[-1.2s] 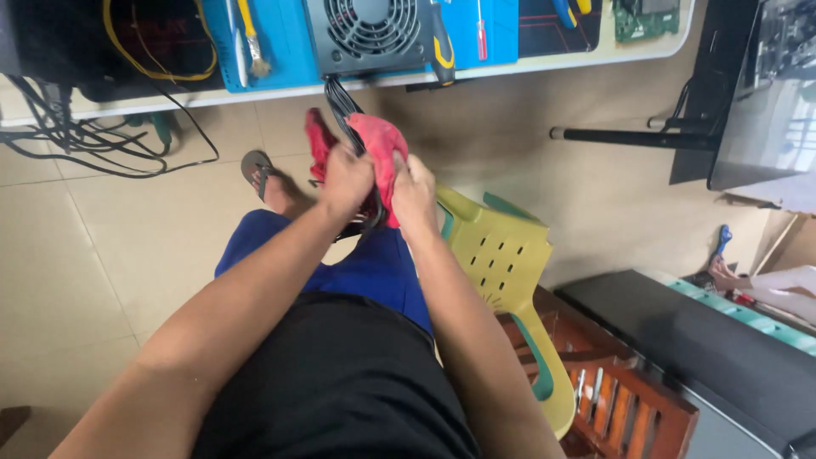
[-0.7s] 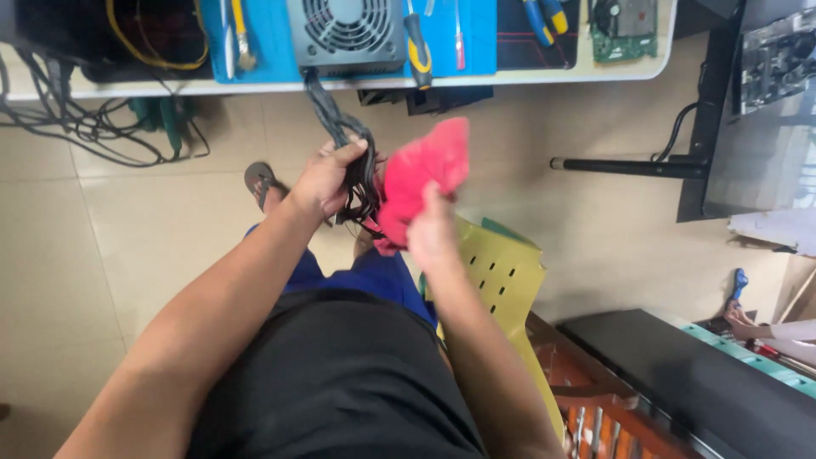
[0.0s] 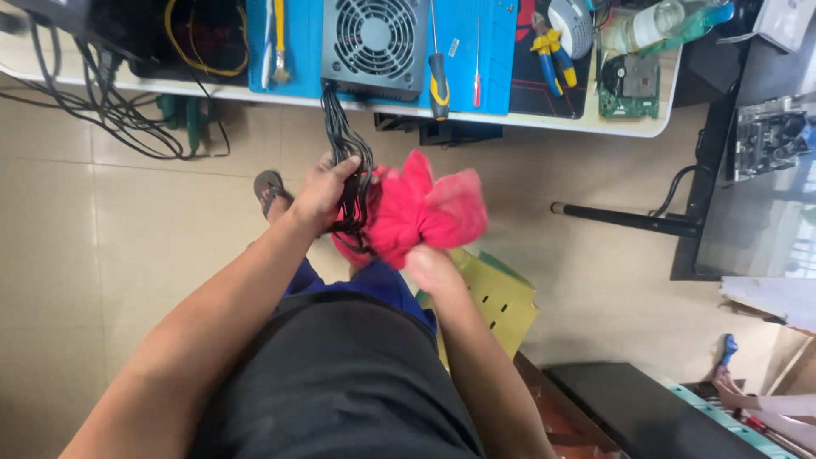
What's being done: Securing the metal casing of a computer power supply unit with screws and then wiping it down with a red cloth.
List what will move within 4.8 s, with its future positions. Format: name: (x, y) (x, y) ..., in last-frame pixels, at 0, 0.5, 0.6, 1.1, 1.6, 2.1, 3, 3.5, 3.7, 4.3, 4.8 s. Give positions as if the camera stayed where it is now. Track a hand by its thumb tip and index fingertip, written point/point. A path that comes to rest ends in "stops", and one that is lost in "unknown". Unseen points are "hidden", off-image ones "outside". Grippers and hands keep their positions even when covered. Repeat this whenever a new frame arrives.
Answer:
red cloth: (418, 212) (403, 190) (376, 167) (346, 155) (388, 186) (320, 127) (323, 137) (339, 156) (403, 187) (336, 179) (358, 179)
black power supply cable bundle: (352, 176) (352, 177) (344, 142) (346, 229) (342, 173) (328, 182) (325, 168) (324, 169) (328, 175) (324, 152) (331, 161)
left hand: (364, 155)/(361, 154) (351, 185)/(344, 187) (350, 188)/(343, 191) (334, 179)/(341, 189) (325, 163)/(337, 181) (336, 164)/(337, 171) (334, 182)/(327, 183) (331, 173)/(331, 169) (336, 180)/(333, 169) (333, 135)/(332, 148) (340, 118)/(341, 126)
right hand: (478, 215)/(455, 206) (393, 166)/(376, 182) (367, 143)/(359, 168) (387, 147)/(385, 161) (432, 167)/(422, 177) (323, 95)/(342, 110) (342, 114)/(328, 107) (338, 112)/(356, 151) (480, 151)/(437, 138) (341, 156)/(334, 163) (355, 183)/(347, 201)

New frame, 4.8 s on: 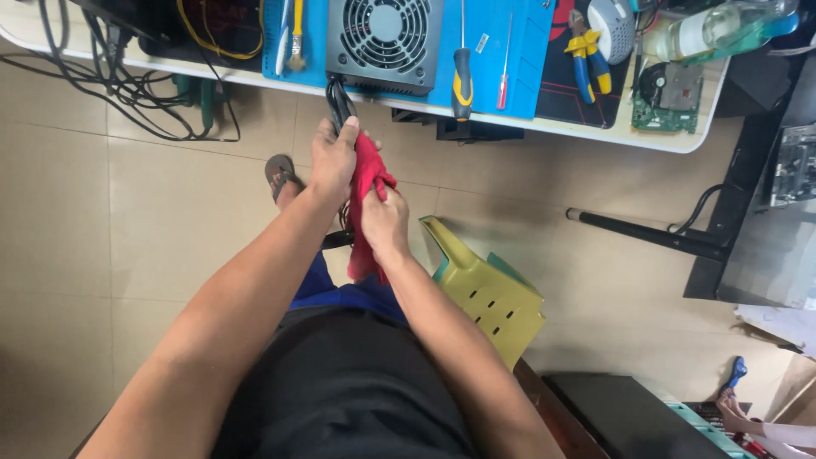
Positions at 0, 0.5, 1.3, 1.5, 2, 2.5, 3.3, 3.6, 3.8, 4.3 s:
red cloth: (370, 181) (389, 220) (417, 190) (439, 231) (328, 167) (347, 203) (351, 169) (330, 189) (344, 233) (391, 234)
black power supply cable bundle: (343, 159) (351, 175) (341, 170) (345, 172) (339, 169) (329, 183) (353, 181) stops
left hand: (356, 116)/(356, 123) (365, 165)/(347, 163) (340, 197)/(336, 191) (332, 192)/(337, 192) (333, 194)/(333, 188) (312, 172)/(317, 177) (314, 186)/(317, 193) (311, 183)/(319, 187) (315, 181)/(322, 193) (356, 178)/(346, 177)
right hand: (367, 185)/(357, 202) (397, 198)/(385, 201) (414, 161)/(412, 173) (405, 200)/(405, 211) (340, 175)/(337, 175) (323, 211)/(334, 182) (363, 165)/(352, 167) (358, 171)/(343, 179) (334, 216)/(332, 207) (358, 254)/(359, 247)

